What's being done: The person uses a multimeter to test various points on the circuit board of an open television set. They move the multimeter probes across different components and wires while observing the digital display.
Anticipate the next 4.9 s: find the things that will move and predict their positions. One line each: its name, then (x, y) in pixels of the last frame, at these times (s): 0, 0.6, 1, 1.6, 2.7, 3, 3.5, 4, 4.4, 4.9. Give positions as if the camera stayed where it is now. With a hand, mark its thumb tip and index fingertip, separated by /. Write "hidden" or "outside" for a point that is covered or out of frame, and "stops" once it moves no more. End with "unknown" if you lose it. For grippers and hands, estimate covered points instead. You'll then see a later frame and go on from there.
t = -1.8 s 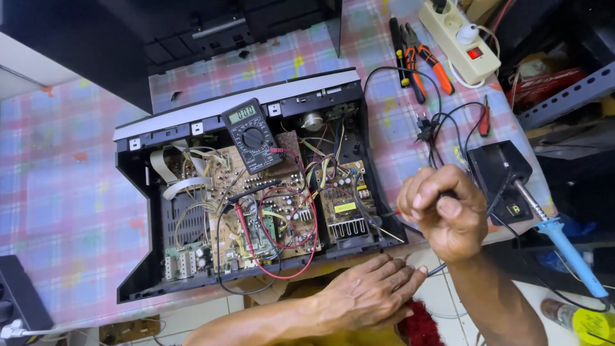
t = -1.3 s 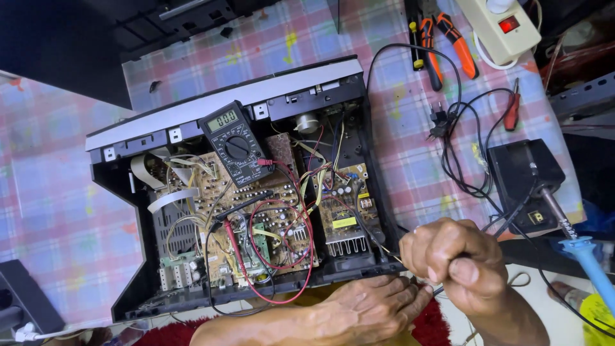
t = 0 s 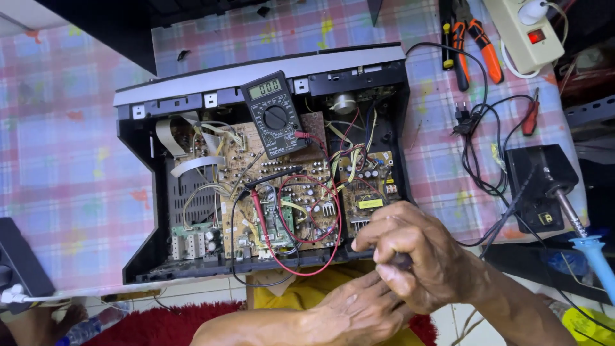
small black and red hand tool: (396, 259) (370, 249) (365, 252) (350, 243) (349, 236) (350, 238) (350, 235) (346, 237) hidden hidden
left hand: (399, 308)/(410, 301) (332, 271)/(301, 279) (335, 268)/(308, 272) (337, 267)/(333, 242) (344, 264)/(354, 233) (343, 264)/(354, 234) (343, 264)/(353, 233) (343, 264)/(352, 235) (343, 266)/(346, 239) (345, 275)/(342, 233)
right hand: (390, 264)/(384, 256) (369, 256)/(371, 250) (360, 256)/(361, 250) (351, 264)/(348, 254) (349, 262)/(353, 249) (352, 263)/(353, 254) (353, 263)/(351, 253) (347, 264)/(349, 252) (359, 269)/(343, 248) (372, 261)/(365, 267)

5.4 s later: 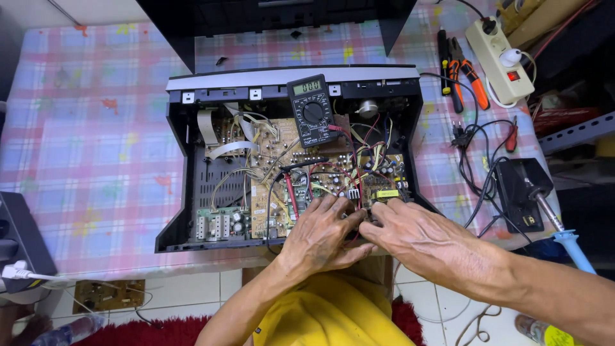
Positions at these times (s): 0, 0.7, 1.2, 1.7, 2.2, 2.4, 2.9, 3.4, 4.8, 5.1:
left hand: (372, 248)/(364, 209) (369, 264)/(368, 219) (367, 275)/(354, 228) (364, 268)/(346, 230) (376, 276)/(351, 232) (379, 275)/(355, 225) (383, 275)/(376, 201) (382, 274)/(381, 198) (380, 274)/(368, 212) (380, 276)/(374, 210)
right hand: (400, 233)/(380, 241) (387, 232)/(383, 215) (384, 238)/(366, 216) (381, 237)/(379, 206) (384, 235)/(378, 215) (386, 222)/(374, 203) (391, 240)/(364, 208) (397, 233)/(360, 210) (389, 242)/(365, 219) (393, 245)/(367, 216)

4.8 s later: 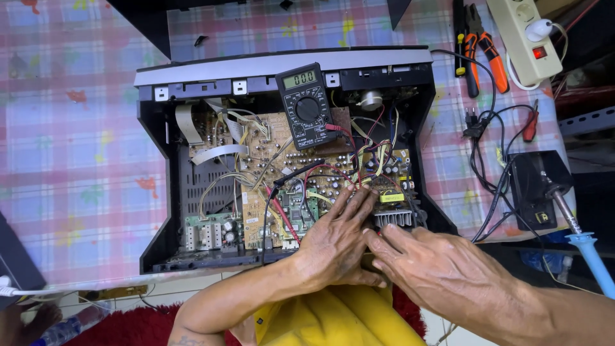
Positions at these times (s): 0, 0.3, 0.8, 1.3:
left hand: (385, 289)/(371, 218) (385, 291)/(377, 216) (385, 291)/(363, 219) (390, 302)/(365, 222)
right hand: (395, 262)/(369, 237) (399, 264)/(371, 233) (412, 263)/(376, 233) (438, 275)/(409, 236)

